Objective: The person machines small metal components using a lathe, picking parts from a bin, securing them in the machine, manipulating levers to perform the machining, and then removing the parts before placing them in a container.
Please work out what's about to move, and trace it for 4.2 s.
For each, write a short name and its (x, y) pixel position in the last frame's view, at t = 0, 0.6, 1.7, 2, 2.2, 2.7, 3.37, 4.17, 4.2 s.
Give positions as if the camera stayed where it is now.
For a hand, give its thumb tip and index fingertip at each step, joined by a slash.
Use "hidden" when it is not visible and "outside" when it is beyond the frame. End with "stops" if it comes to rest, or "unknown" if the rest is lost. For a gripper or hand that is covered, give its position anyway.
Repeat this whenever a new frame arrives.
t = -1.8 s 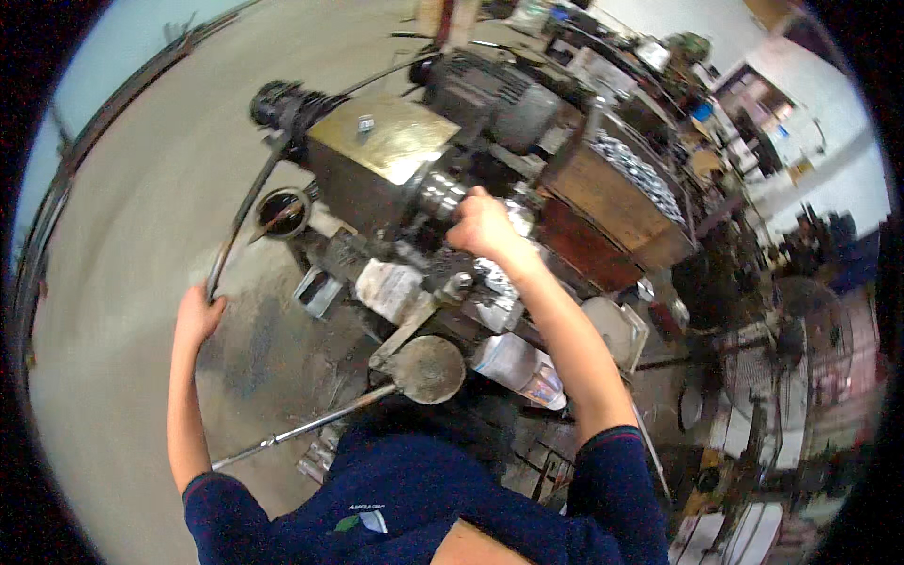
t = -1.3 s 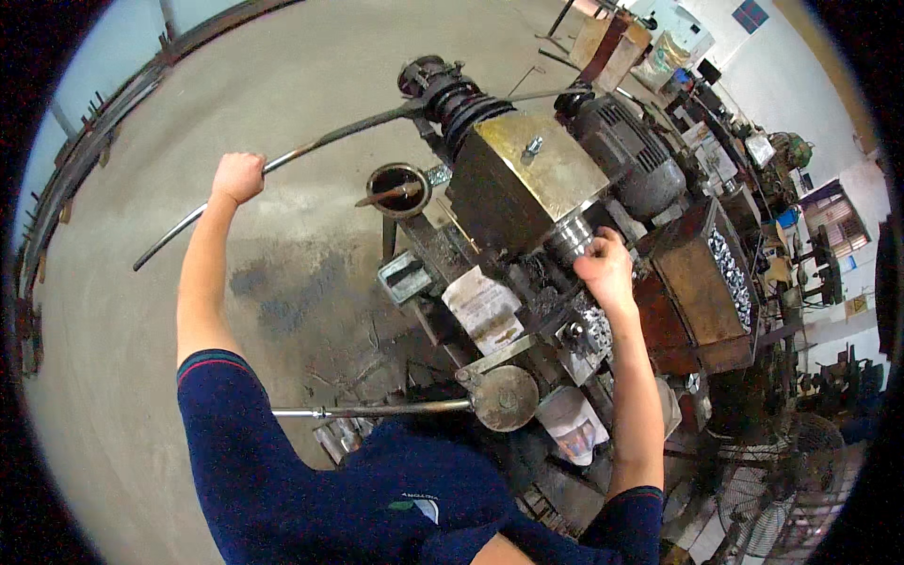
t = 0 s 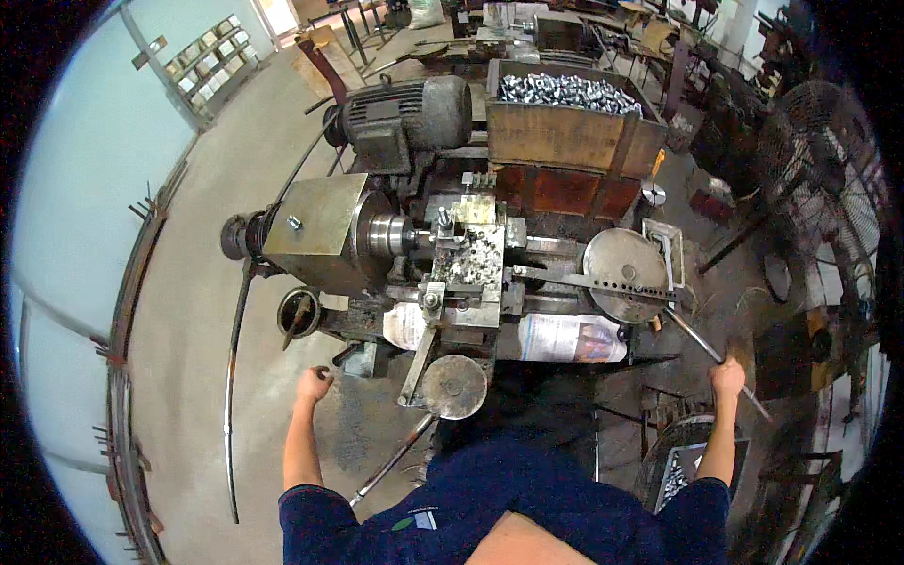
long curved clamping lever: (232, 364) (232, 364) (232, 364) (232, 364) (232, 364) (256, 388) (253, 358) (307, 343) (307, 343)
steel feed lever with disc: (718, 359) (662, 399) (722, 342) (731, 349) stops
left hand: (328, 383)/(322, 375) (332, 382)/(328, 376) (358, 369)/(346, 365) (313, 361)/(309, 352) (228, 355)/(224, 347) (274, 404)/(261, 414) (274, 373)/(272, 371) (264, 359)/(267, 349) (264, 361)/(268, 351)
right hand: (714, 372)/(723, 364) (657, 441)/(668, 433) (711, 352)/(726, 328) (596, 287)/(596, 251) (447, 270)/(442, 248) (421, 271)/(419, 254) (627, 124)/(627, 104) (691, 469)/(692, 468) (689, 469)/(688, 470)

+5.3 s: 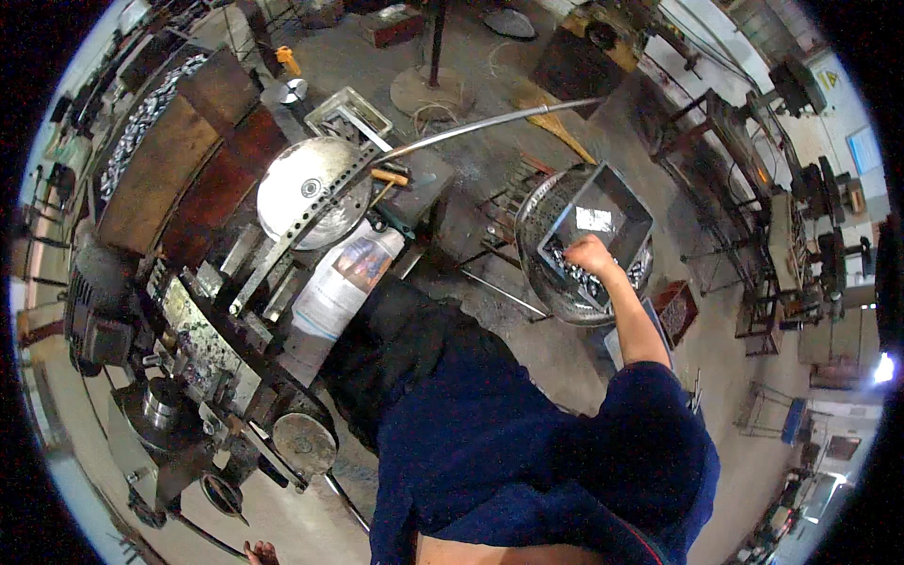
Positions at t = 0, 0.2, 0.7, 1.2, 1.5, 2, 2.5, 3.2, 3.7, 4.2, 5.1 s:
long curved clamping lever: (226, 548) (233, 555) outside outside outside stops
steel feed lever with disc: (494, 120) (494, 120) (494, 120) (494, 120) (494, 120) (494, 120) (494, 120) (488, 193) (472, 226) (491, 116) (502, 122)
short black control handle: hidden hidden hidden hidden hidden hidden (284, 463) (279, 467) (277, 475) (276, 465) (248, 503)
lathe tool carriage: (205, 346) (205, 346) (205, 346) (205, 346) (205, 346) (205, 346) (205, 346) (234, 326) (225, 333) (246, 317) (205, 344)
small metal fitting: hidden (580, 222) (312, 264) (176, 346) (174, 352) (179, 359) (178, 368) stops
left hand: (241, 540)/(240, 533) (246, 547)/(247, 540) (249, 545)/(253, 540) (280, 550)/(269, 557) (277, 550)/(273, 558) outside (287, 471)/(281, 470) (322, 502)/(317, 501) (286, 486)/(278, 487) (283, 454)/(288, 465) (228, 549)/(220, 547)
right hand: (574, 255)/(575, 254) (594, 220)/(587, 216) (325, 286)/(307, 286) (192, 381)/(182, 369) (181, 394)/(175, 380) (178, 400)/(168, 392) (347, 182)/(326, 177) (527, 214)/(530, 196) (515, 255)/(519, 237) (502, 120)/(507, 108) (213, 363)/(181, 356)

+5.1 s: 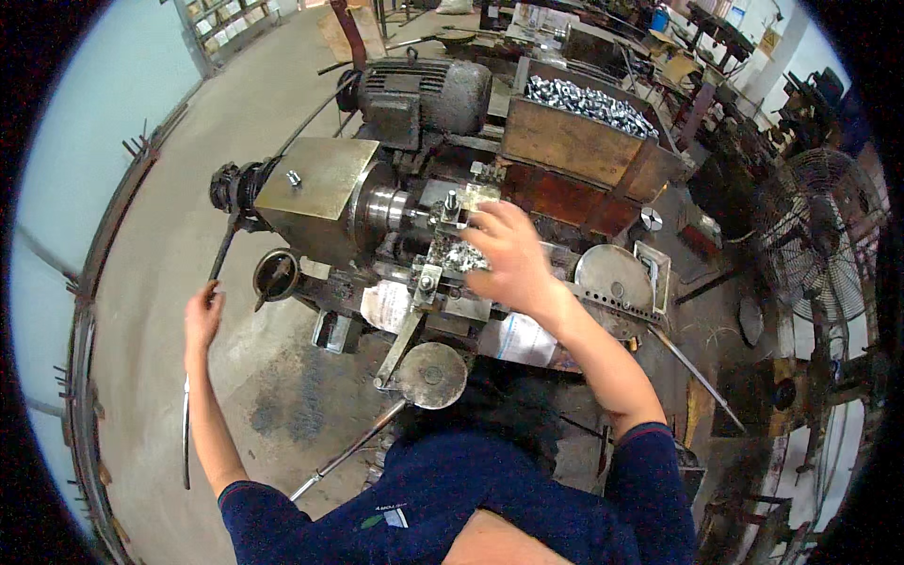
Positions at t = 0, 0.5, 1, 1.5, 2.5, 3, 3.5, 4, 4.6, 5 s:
long curved clamping lever: (198, 328) (224, 334) (233, 308) (228, 304) (216, 277) (216, 277) (224, 312) (230, 338) (206, 348) (200, 325)
small metal fitting: (420, 216) (407, 211) (546, 75) hidden hidden hidden hidden hidden hidden hidden
small metal fitting: hidden hidden hidden hidden hidden hidden (631, 381) (412, 214) (409, 214) (421, 217)
left hand: (219, 297)/(216, 286) (237, 351)/(222, 355) (242, 332)/(237, 332) (239, 320)/(241, 316) (232, 296)/(233, 300) (231, 296)/(229, 300) (236, 315)/(236, 318) (243, 365)/(228, 359) (204, 358)/(200, 354) (212, 327)/(204, 320)
right hand: (480, 271)/(474, 238) (415, 248)/(414, 232) (535, 130)/(536, 93) (650, 312)/(655, 288) (631, 481)/(629, 485) (638, 481)/(638, 487) (646, 407)/(637, 388) (426, 250)/(430, 236) (405, 235)/(413, 227) (434, 244)/(430, 221)

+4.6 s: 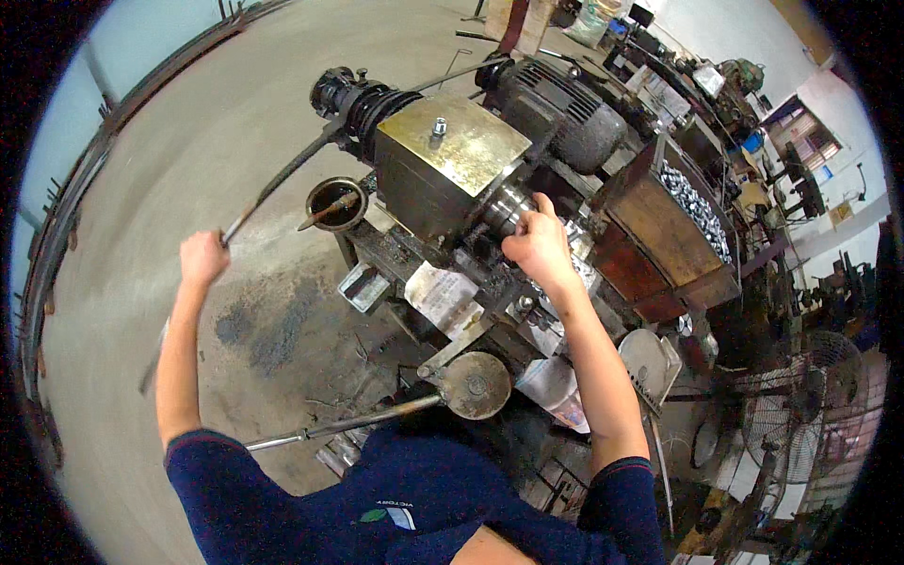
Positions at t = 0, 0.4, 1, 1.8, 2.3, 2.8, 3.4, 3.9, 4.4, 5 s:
long curved clamping lever: (226, 237) (232, 211) (228, 216) (228, 216) (228, 216) (228, 216) (228, 216) (250, 232) (261, 213) (265, 192)
steel feed lever with disc: (664, 473) (664, 473) (664, 470) (592, 482) (635, 483) (662, 472) stops
short black control handle: hidden hidden (354, 273) (371, 283) (380, 279) (372, 278) (398, 297) hidden hidden hidden
left hand: (222, 248)/(218, 241) (249, 221)/(243, 209) (333, 276)/(334, 264) (325, 276)/(322, 267) (351, 282)/(343, 268) (351, 289)/(342, 278) (239, 186)/(236, 176) (267, 240)/(259, 241) (268, 230)/(264, 228) (281, 201)/(278, 201)
right hand: (513, 240)/(522, 236) (546, 266)/(552, 243) (653, 460)/(667, 449) (568, 514)/(580, 513) (632, 498)/(638, 502) (644, 473)/(670, 468) (530, 271)/(536, 246) (523, 263)/(529, 247) (644, 252)/(660, 210) (638, 495)/(644, 488)

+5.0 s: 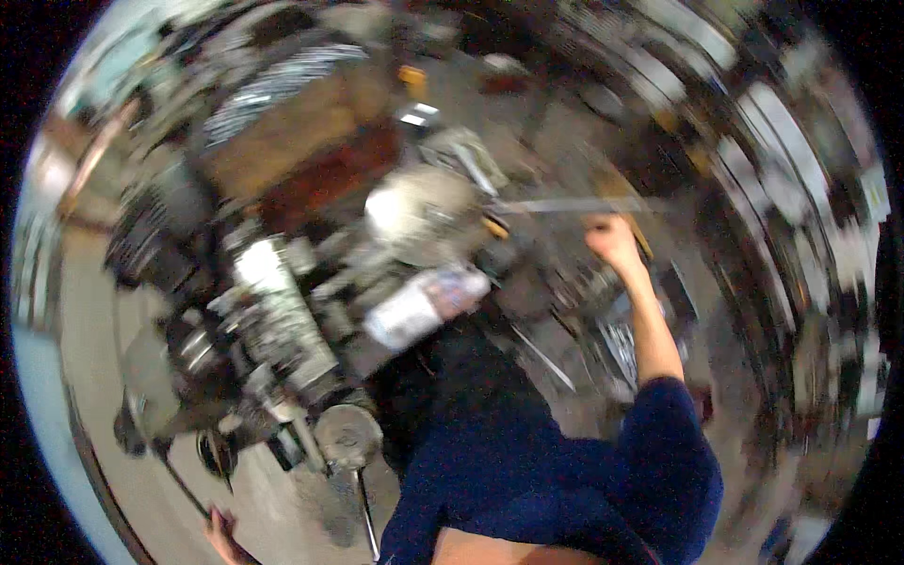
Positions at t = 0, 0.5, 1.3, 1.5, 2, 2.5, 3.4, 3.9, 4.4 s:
long curved clamping lever: (202, 511) (195, 489) (195, 489) (195, 489) (195, 489) (195, 489) (241, 531) (206, 539) (221, 540)
small metal fitting: hidden hidden (616, 314) (606, 282) (367, 336) (313, 338) (235, 298) (237, 306) (229, 322)
left hand: (209, 500)/(211, 498) (221, 485)/(214, 482) (223, 488)/(213, 484) (220, 491)/(202, 478) (326, 356)/(366, 359) (294, 381)/(287, 369) (248, 520)/(242, 528) (212, 525)/(209, 530) (277, 452)/(274, 449)
right hand: (594, 243)/(592, 229) (616, 320)/(615, 319) (631, 312)/(623, 312) (660, 300)/(621, 293) (385, 383)/(360, 377) (328, 382)/(309, 374) (232, 340)/(232, 323) (232, 338)/(216, 330) (493, 210)/(484, 196)

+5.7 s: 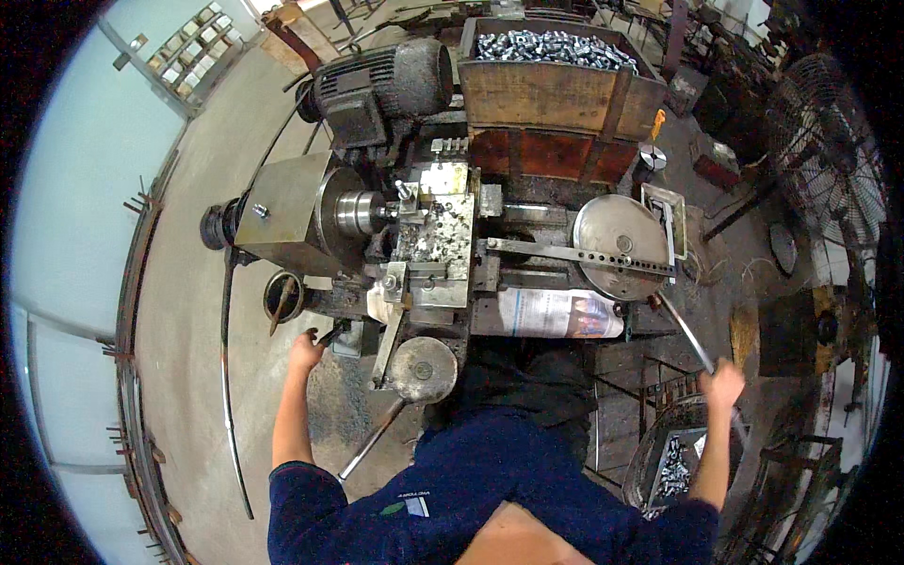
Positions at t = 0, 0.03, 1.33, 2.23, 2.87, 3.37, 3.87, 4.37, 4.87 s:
long curved clamping lever: (225, 360) (225, 360) (220, 362) (243, 335) (243, 320) (243, 320) (246, 333) (238, 358) (237, 367)
steel feed lever with disc: (702, 355) (711, 352) (736, 320) stops
small metal fitting: hidden hidden hidden hidden hidden hidden (701, 449) (491, 252) (381, 210)
left hand: (324, 342)/(316, 331) (327, 340)/(320, 330) (223, 362)/(218, 363) (257, 350)/(257, 348) (247, 352)/(255, 345) (250, 324)/(255, 321) (245, 337)/(251, 333) (263, 362)/(248, 356) (266, 380)/(255, 378)
right hand: (708, 374)/(720, 364) (716, 364)/(727, 354) (388, 245)/(386, 226) (494, 101)/(486, 66) (714, 415)/(719, 403) (676, 442)/(674, 441) (710, 450)/(708, 447) (526, 290)/(499, 266) (390, 234)/(395, 220)

